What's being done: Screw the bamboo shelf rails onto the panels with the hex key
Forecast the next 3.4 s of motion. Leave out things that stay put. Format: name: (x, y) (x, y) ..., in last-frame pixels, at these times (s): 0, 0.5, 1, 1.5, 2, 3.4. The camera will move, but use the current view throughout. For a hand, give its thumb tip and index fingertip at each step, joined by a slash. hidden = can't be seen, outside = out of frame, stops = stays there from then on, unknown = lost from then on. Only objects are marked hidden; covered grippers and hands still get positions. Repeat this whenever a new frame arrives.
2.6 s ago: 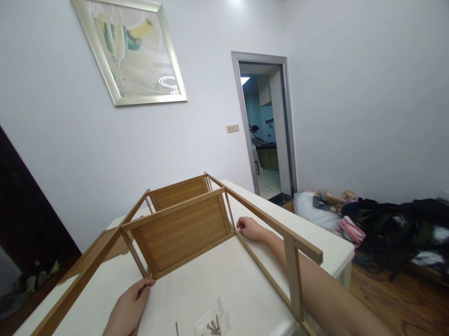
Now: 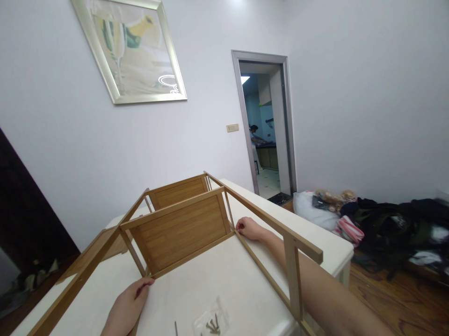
left hand: (145, 284)/(152, 282) (146, 284)/(152, 281) (147, 284)/(152, 282) (145, 282)/(142, 282) stops

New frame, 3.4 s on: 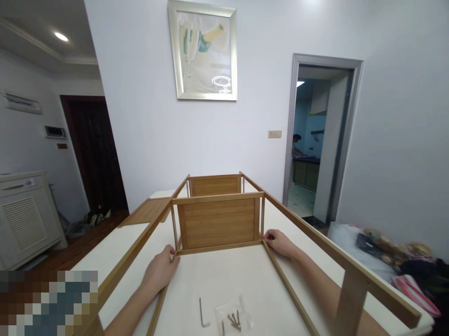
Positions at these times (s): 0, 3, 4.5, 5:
bamboo shelf frame: (218, 221) (224, 204) (243, 205) (248, 207)
left hand: (175, 255)/(174, 255) (188, 279)/(195, 289) (210, 235)/(214, 232) (218, 239)/(223, 234)
right hand: (261, 238)/(263, 238) (308, 245)/(305, 254) (268, 292)/(265, 277) unknown

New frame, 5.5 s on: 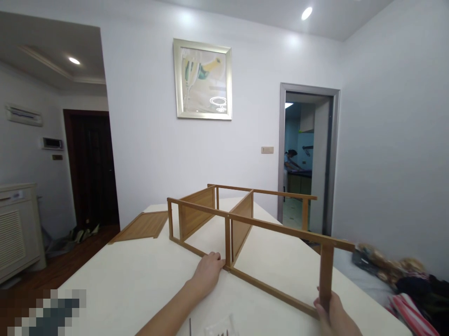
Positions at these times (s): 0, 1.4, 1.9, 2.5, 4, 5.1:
bamboo shelf frame: (240, 224) (224, 233) (224, 234) (223, 233) stops
metal hex key: (190, 329) (190, 329) (190, 329) (190, 329) (235, 260) (237, 270)
left hand: (220, 263)/(224, 270) (200, 284)/(205, 286) (200, 286)/(205, 286) (200, 286)/(205, 287) (219, 280)/(222, 284) (218, 280)/(220, 277)

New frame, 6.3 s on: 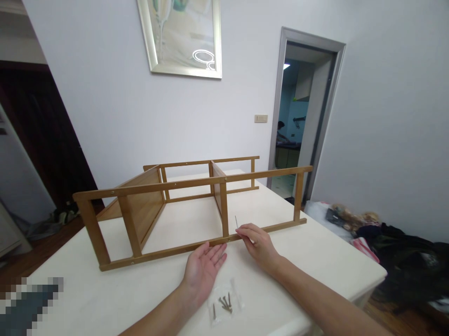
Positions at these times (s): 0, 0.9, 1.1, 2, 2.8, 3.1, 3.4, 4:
metal hex key: (237, 225) (239, 251) stops
left hand: (210, 243)/(211, 243) (218, 247)/(220, 247) stops
right hand: (243, 233)/(234, 232) (247, 258)/(244, 260) (247, 259)/(244, 264) (246, 258)/(242, 267) (242, 256)/(240, 267) (243, 261)/(236, 261) (244, 259)/(236, 257) (243, 262)/(234, 255)

